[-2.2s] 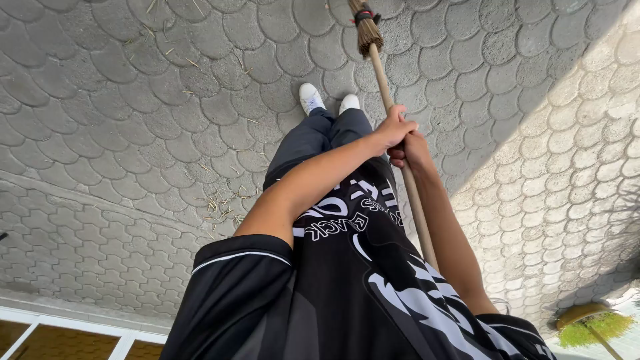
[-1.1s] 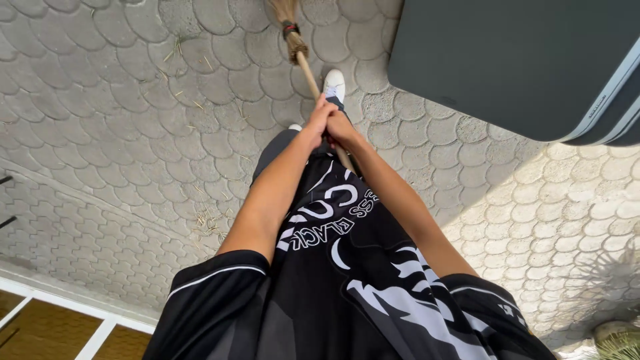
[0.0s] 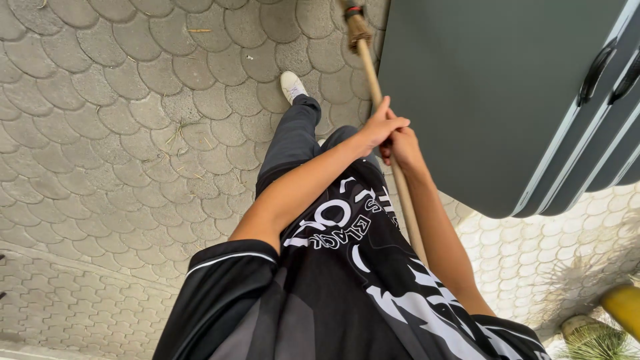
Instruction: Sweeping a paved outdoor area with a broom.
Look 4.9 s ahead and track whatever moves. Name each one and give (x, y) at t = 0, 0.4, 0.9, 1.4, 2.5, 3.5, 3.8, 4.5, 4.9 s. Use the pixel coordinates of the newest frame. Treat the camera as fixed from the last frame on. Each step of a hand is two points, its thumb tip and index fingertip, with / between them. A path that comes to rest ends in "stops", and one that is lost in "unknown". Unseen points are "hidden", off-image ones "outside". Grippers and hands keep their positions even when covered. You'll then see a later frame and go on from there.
stick broom with wooden handle: (380, 108) (341, 68) (396, 74) (439, 43) outside outside outside outside outside
left hand: (415, 123)/(390, 95) (369, 77)/(351, 66) (430, 85)/(421, 85) (481, 53)/(450, 48) outside outside outside outside outside
right hand: (388, 125)/(383, 130) (406, 100)/(401, 101) (419, 88)/(415, 89) (464, 50)/(453, 47) outside outside outside outside outside

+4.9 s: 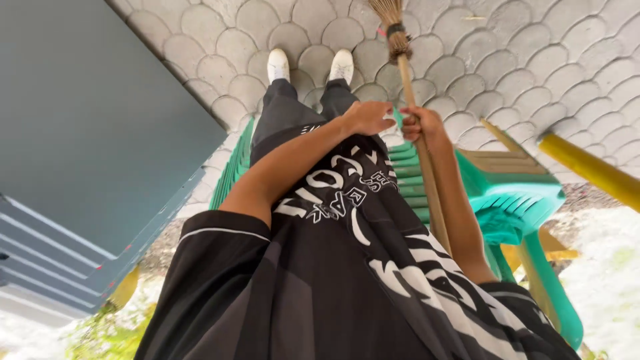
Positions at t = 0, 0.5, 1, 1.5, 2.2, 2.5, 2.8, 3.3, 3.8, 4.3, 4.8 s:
stick broom with wooden handle: (411, 105) (266, 86) (404, 53) (226, 50) outside outside outside outside outside outside outside
left hand: (393, 121)/(389, 114) (263, 80)/(248, 69) (341, 68)/(344, 66) (209, 30)/(214, 30) outside outside outside outside outside outside outside
right hand: (408, 107)/(405, 110) (266, 88)/(272, 101) (395, 51)/(396, 59) (230, 64)/(233, 61) outside outside outside outside outside outside outside

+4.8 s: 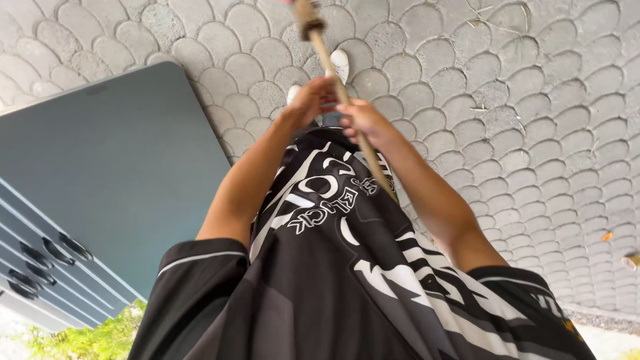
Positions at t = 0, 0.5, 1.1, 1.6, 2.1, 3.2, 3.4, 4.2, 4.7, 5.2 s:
stick broom with wooden handle: (346, 103) (422, 110) (364, 111) (421, 118) (215, 46) outside outside outside outside outside
left hand: (331, 76)/(335, 80) (377, 92)/(372, 92) (346, 108)/(347, 102) (415, 76)/(408, 81) (209, 26)/(211, 36) outside outside outside outside outside
right hand: (340, 106)/(339, 106) (420, 96)/(416, 98) (361, 117)/(361, 116) (415, 116)/(412, 123) (204, 43)/(206, 42) outside outside outside outside outside

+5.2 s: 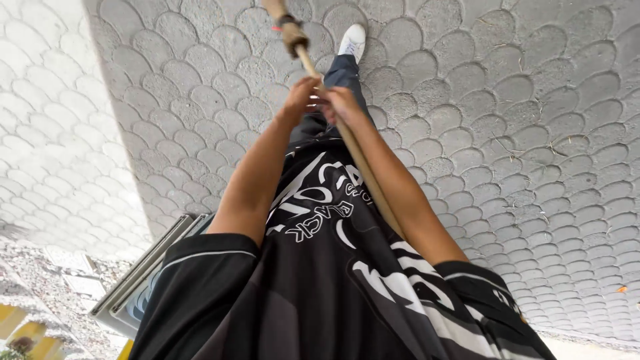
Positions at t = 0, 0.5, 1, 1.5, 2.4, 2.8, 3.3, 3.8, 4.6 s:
stick broom with wooden handle: (326, 96) (430, 114) (266, 23) (369, 40) (427, 9) outside outside outside outside
left hand: (319, 77)/(315, 78) (422, 90)/(415, 98) outside/(241, 1) (368, 16)/(362, 31) outside outside outside outside outside
right hand: (322, 89)/(324, 92) (424, 124)/(421, 127) (258, 10)/(260, 12) (361, 40)/(365, 46) (415, 12)/(416, 26) outside outside outside outside

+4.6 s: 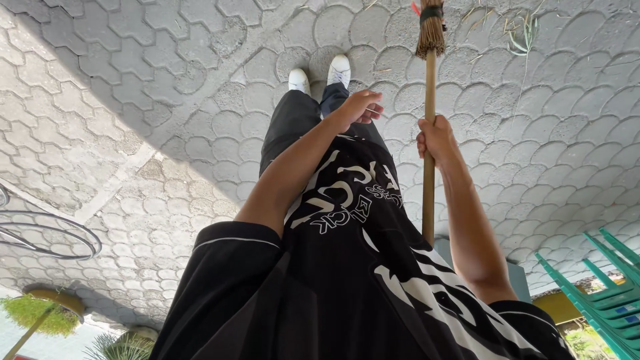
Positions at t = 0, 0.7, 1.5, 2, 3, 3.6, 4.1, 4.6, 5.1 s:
stick broom with wooden handle: (430, 115) (333, 57) outside outside outside outside outside outside outside
left hand: (381, 94)/(378, 97) (289, 30)/(293, 37) outside outside outside outside outside outside outside
right hand: (421, 119)/(421, 124) (328, 54)/(330, 54) outside outside outside outside outside outside outside

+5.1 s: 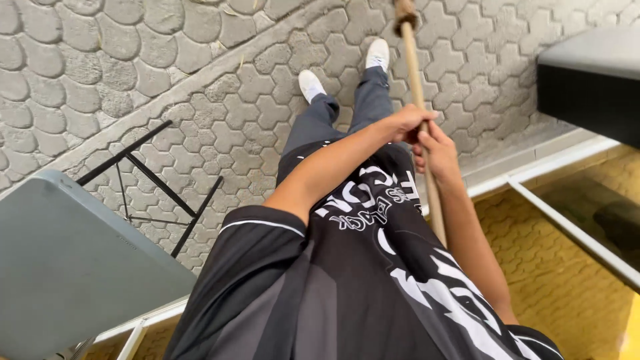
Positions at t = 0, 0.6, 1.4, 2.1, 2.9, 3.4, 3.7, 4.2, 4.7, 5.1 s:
stick broom with wooden handle: (420, 110) (320, 108) (440, 41) outside outside outside outside outside outside outside
left hand: (437, 112)/(426, 116) (332, 100)/(329, 107) (444, 47)/(438, 60) outside outside outside outside outside outside outside
right hand: (423, 131)/(429, 115) (331, 124)/(331, 107) (454, 54)/(455, 36) outside outside outside outside outside outside outside

